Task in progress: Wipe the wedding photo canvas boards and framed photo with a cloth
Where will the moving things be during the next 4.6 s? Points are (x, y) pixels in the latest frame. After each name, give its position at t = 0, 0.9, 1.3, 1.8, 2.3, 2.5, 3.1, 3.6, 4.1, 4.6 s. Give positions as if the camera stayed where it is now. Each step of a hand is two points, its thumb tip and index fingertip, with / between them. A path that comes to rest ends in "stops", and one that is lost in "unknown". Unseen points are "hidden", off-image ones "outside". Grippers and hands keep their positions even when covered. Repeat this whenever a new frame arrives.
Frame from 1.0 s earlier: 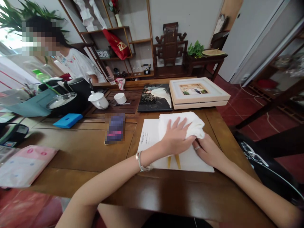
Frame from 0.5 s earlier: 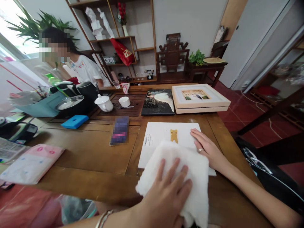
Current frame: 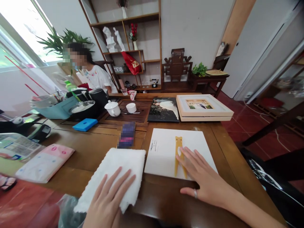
white wedding portrait canvas board: (180, 152) (179, 151) (181, 152) (202, 142) (184, 150) (176, 157) (163, 148) (151, 102) (159, 104) (161, 105)
left hand: (117, 205)/(135, 179) (160, 147)/(158, 147) (163, 146)/(159, 146) (164, 146)/(160, 135) (155, 179)/(163, 150) (178, 218)/(172, 169) (151, 160)/(147, 144) (143, 108)/(144, 101) (153, 107)/(153, 102) (155, 105)/(156, 103)
right hand: (182, 184)/(178, 156) (187, 173)/(173, 166) (198, 171)/(181, 159) (215, 166)/(209, 153) (201, 141)/(204, 147) (190, 149)/(193, 155) (196, 148)/(185, 146) (195, 148)/(185, 147) (187, 156)/(180, 154) (181, 150)/(178, 145)

